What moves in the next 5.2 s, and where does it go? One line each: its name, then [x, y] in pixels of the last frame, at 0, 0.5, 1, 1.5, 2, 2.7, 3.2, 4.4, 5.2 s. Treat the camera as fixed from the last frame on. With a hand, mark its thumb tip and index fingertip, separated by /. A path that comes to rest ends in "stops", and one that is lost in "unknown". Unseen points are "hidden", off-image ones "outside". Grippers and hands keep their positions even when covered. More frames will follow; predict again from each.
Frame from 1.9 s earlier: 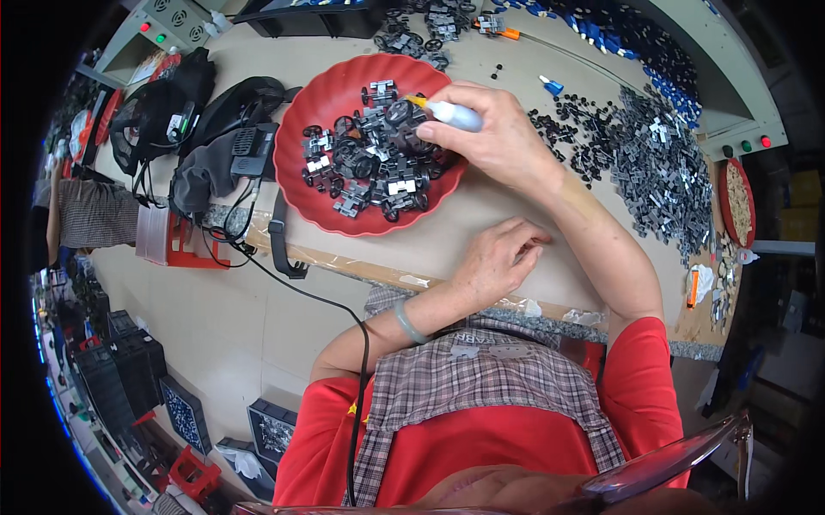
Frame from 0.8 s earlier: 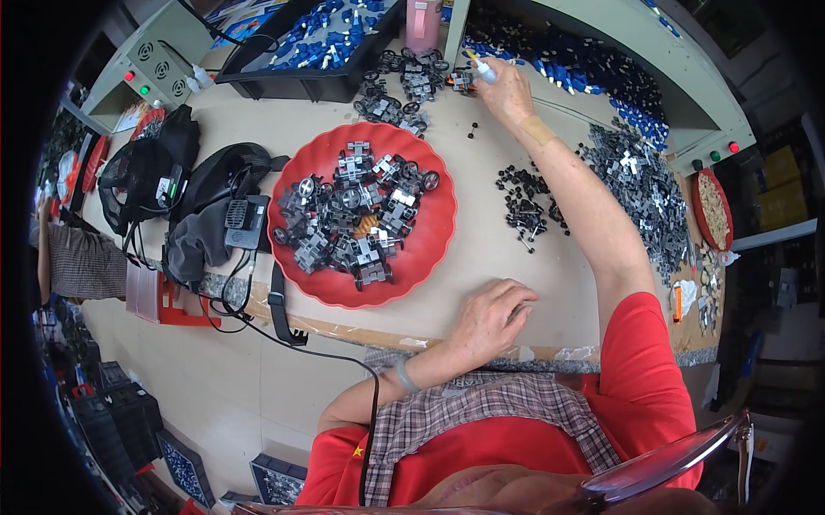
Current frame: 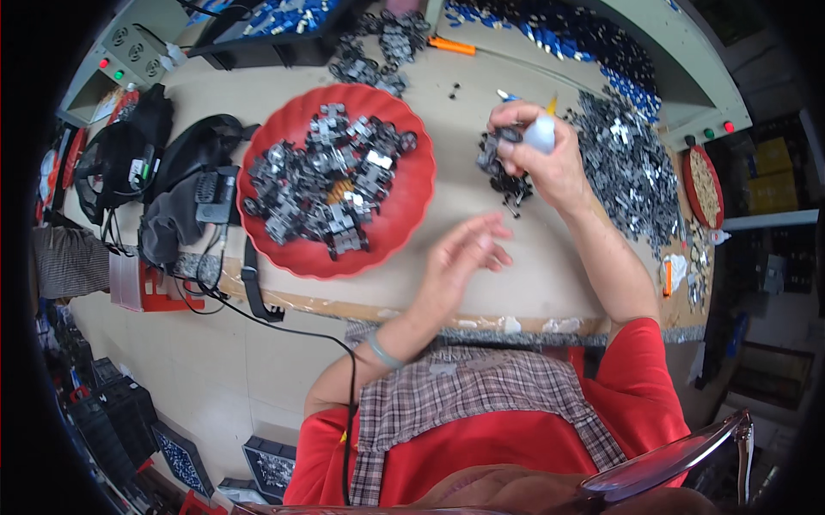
small white glue bottle with yellow nozzle: [543, 130] [542, 268] [516, 276] [568, 213] [519, 203] [534, 210] [561, 225] [550, 246] [541, 250]
gray toy chassis with black wheels: [500, 151] [513, 236] [516, 235] [507, 245] [510, 250] [508, 252] [509, 254] [511, 264] [504, 259]
thin metal axle with two small black wheels: hidden [513, 202] [513, 202] [513, 202] [513, 204] [513, 207] [525, 222] [518, 245] [509, 242]
left hand: [491, 242]/[502, 227] [489, 238]/[493, 216] [494, 245]/[488, 207] [475, 235]/[491, 215] [483, 243]/[498, 218] [481, 242]/[501, 221] [483, 244]/[503, 226] [490, 250]/[504, 237] [493, 262]/[494, 234]
right hand: [498, 141]/[493, 117] [509, 253]/[522, 239] [504, 254]/[516, 239] [544, 217]/[548, 197] [526, 205]/[520, 193] [525, 211]/[524, 201] [530, 232]/[530, 213] [519, 250]/[521, 239] [505, 247]/[513, 241]

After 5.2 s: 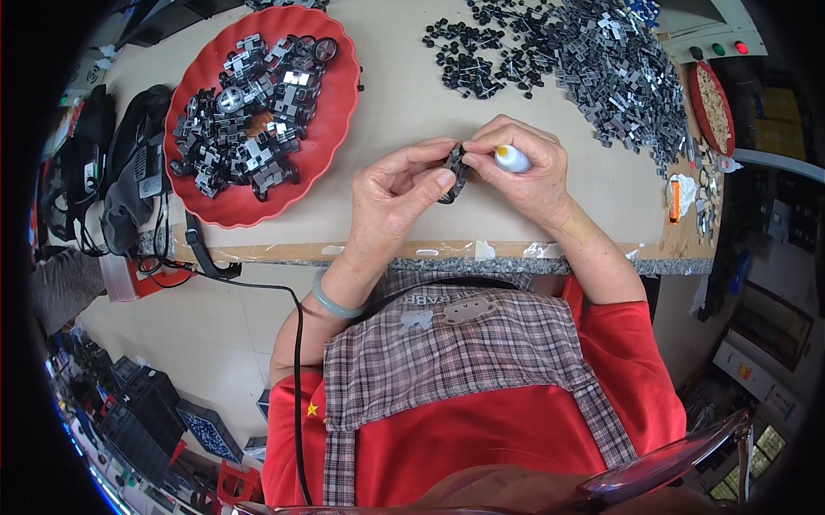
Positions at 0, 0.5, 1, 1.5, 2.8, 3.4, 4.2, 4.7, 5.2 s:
small white glue bottle with yellow nozzle: [512, 158] [512, 150] [502, 172] [506, 163] [486, 175] [494, 184] [502, 194] [505, 186] [520, 159]
gray toy chassis with black wheels: [454, 173] [452, 171] [454, 173] [450, 171] [442, 168] [443, 189] [442, 196] [442, 194] [452, 187]
thin metal axle with two small black wheels: [463, 151] hidden hidden hidden [451, 156] [466, 162] [464, 172] [465, 169] [473, 148]
left hand: [450, 176]/[449, 143] [446, 172]/[451, 141] [442, 162]/[456, 136] [446, 165]/[460, 139] [447, 164]/[452, 139] [454, 163]/[453, 161] [452, 172]/[457, 172] [454, 170]/[458, 170] [434, 191]/[473, 149]
right hand: [465, 158]/[475, 150] [465, 158]/[472, 145] [469, 166]/[471, 146] [468, 164]/[470, 147] [464, 166]/[471, 151] [471, 169]/[485, 153] [469, 178]/[474, 162] [469, 176]/[474, 157] [487, 153]/[489, 138]

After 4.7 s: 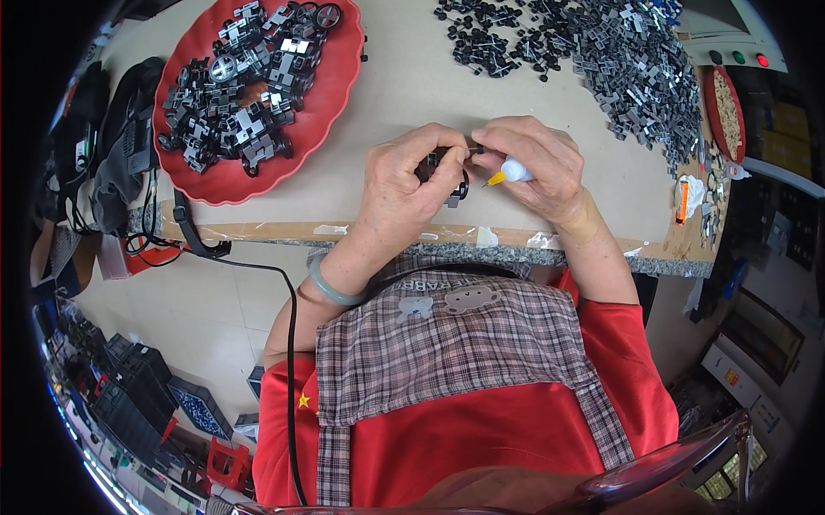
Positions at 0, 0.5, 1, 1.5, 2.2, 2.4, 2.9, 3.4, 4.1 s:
small white glue bottle with yellow nozzle: [514, 171] [531, 144] [523, 165] [537, 144] [536, 154] [507, 203] [538, 134] [537, 134] [529, 151]
gray toy chassis with black wheels: [446, 175] [457, 168] [459, 145] [466, 136] [453, 152] [461, 139] [472, 131] [470, 139] [474, 143]
thin metal axle with two small black wheels: [473, 151] [482, 128] [468, 160] [473, 150] [479, 136] [446, 174] [477, 126] [475, 130] [483, 121]
left hand: [460, 150]/[464, 151] [437, 171]/[482, 130] [450, 145]/[460, 106] [450, 137]/[469, 97] [444, 132]/[450, 114] [455, 127]/[466, 118] [465, 139]/[475, 109] [468, 144]/[471, 116] [445, 134]/[468, 111]
right hand: [476, 158]/[483, 138] [497, 135]/[500, 119] [486, 159]/[486, 148] [491, 148]/[495, 134] [482, 150]/[494, 134] [471, 174]/[480, 164] [493, 135]/[498, 124] [493, 137]/[496, 125] [499, 141]/[500, 122]

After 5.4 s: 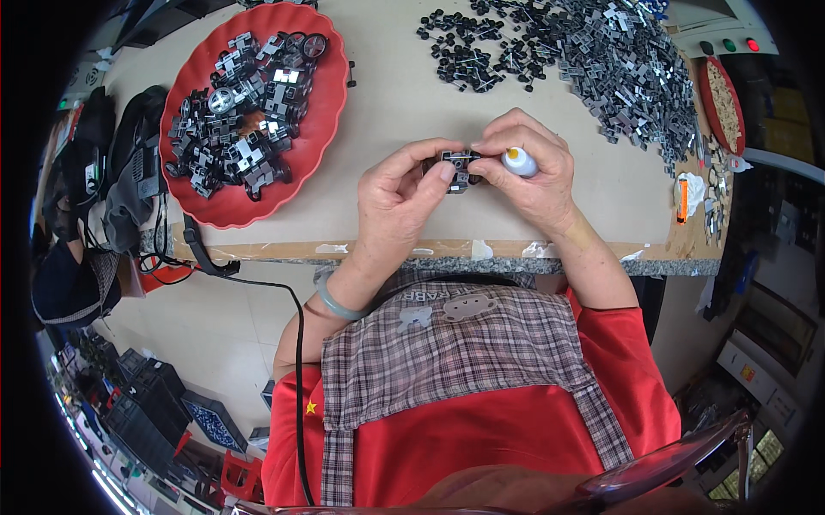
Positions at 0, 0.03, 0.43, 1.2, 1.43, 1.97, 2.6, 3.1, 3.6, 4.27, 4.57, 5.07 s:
small white glue bottle with yellow nozzle: [520, 161] [519, 161] [505, 176] [497, 178] [499, 173] [508, 154] [507, 153] [512, 155] [508, 159] [523, 137] [531, 141] [534, 146]
thin metal axle with two small black wheels: [460, 154] [460, 155] [455, 153] [451, 156] [451, 156] [457, 153] [453, 149] hidden hidden [449, 151] stops
left hand: [449, 167]/[456, 145] [449, 170]/[455, 147] [453, 165]/[452, 139] [445, 170]/[448, 148] [443, 169]/[448, 149] [453, 167]/[457, 142] [446, 159]/[452, 136] [430, 153]/[453, 139] [431, 157]/[446, 138] [421, 147]/[454, 139] stops
right hand: [469, 166]/[481, 149] [469, 167]/[481, 149] [467, 165]/[477, 149] [467, 165]/[470, 147] [467, 164]/[469, 146] [468, 161]/[476, 148] [466, 159]/[473, 151] [468, 166]/[465, 149] [467, 164]/[464, 139] [507, 149]/[510, 106] [505, 152]/[518, 109] [531, 156]/[546, 96]

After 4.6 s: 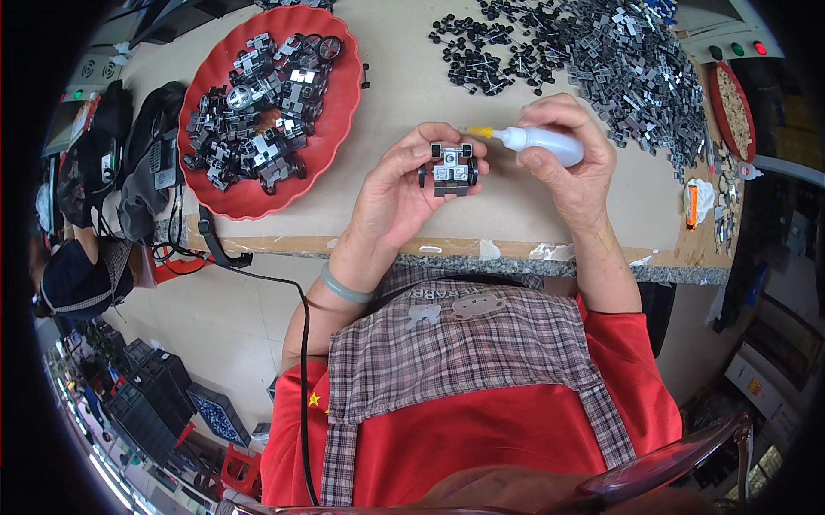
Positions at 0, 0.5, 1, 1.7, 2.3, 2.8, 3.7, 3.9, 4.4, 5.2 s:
small white glue bottle with yellow nozzle: [539, 143] [541, 147] [535, 149] [544, 145] [542, 150] [551, 148] [523, 160] [532, 158] [542, 155] [564, 142]
thin metal axle with two small black wheels: [451, 151] [453, 152] [452, 152] [450, 148] [452, 144] [448, 142] [449, 143] [449, 143] [441, 138] [442, 135]
left hand: [422, 144]/[456, 140] [426, 147]/[455, 141] [426, 148]/[455, 142] [426, 148]/[451, 140] [428, 150]/[449, 133] [422, 145]/[446, 131] [422, 143]/[448, 133] [422, 144]/[447, 134] [418, 144]/[437, 127] [416, 147]/[436, 129]
right hand: [513, 153]/[526, 111] [537, 157]/[552, 98] [525, 162]/[543, 104] [540, 157]/[554, 101] [532, 163]/[556, 107] [544, 161]/[562, 105] [510, 177]/[528, 118] [522, 174]/[537, 116] [532, 168]/[555, 115] [556, 150]/[573, 105]

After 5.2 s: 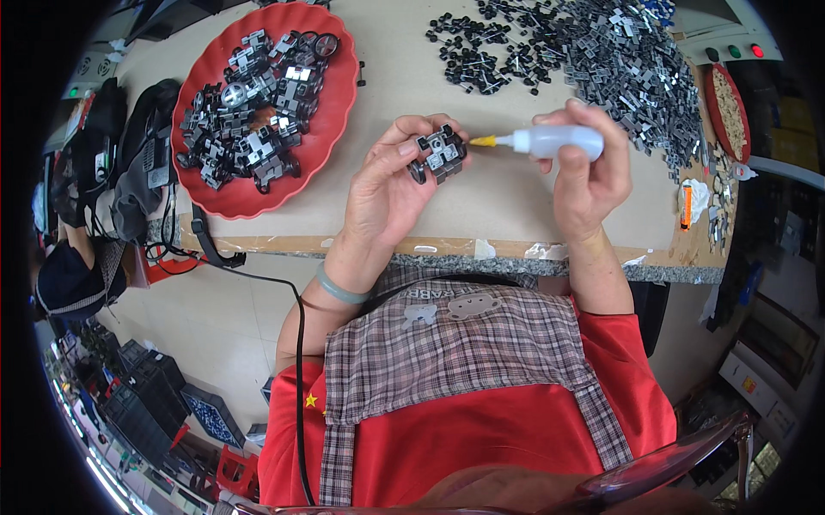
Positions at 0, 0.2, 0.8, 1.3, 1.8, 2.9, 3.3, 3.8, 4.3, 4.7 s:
small white glue bottle with yellow nozzle: [558, 142] [618, 101] [647, 128] [616, 116] [577, 147] [535, 176] [548, 200] [547, 204] [535, 208] [539, 185]
gray toy chassis with black wheels: [440, 153] [434, 156] [433, 160] [435, 157] [434, 158] [444, 159] [474, 193] [482, 202] [469, 193] [489, 179]
small gray plastic cover plate: hidden hidden hidden [560, 135] [551, 133] [512, 167] [493, 184] [497, 192] [483, 185] [509, 179]
left hand: [410, 147]/[430, 129] [405, 151]/[425, 133] [400, 151]/[420, 136] [403, 147]/[421, 134] [403, 148]/[423, 133] [417, 150]/[441, 131] [458, 173]/[470, 163] [471, 179]/[480, 180] [463, 178]/[469, 165] [488, 200]/[491, 167]
right hand: [550, 149]/[567, 105] [610, 105]/[622, 80] [639, 126]/[643, 110] [605, 119]/[601, 96] [563, 147]/[574, 132] [533, 175]/[531, 159] [503, 207]/[508, 182] [500, 206]/[506, 189] [494, 208]/[492, 174] [495, 203]/[498, 187]

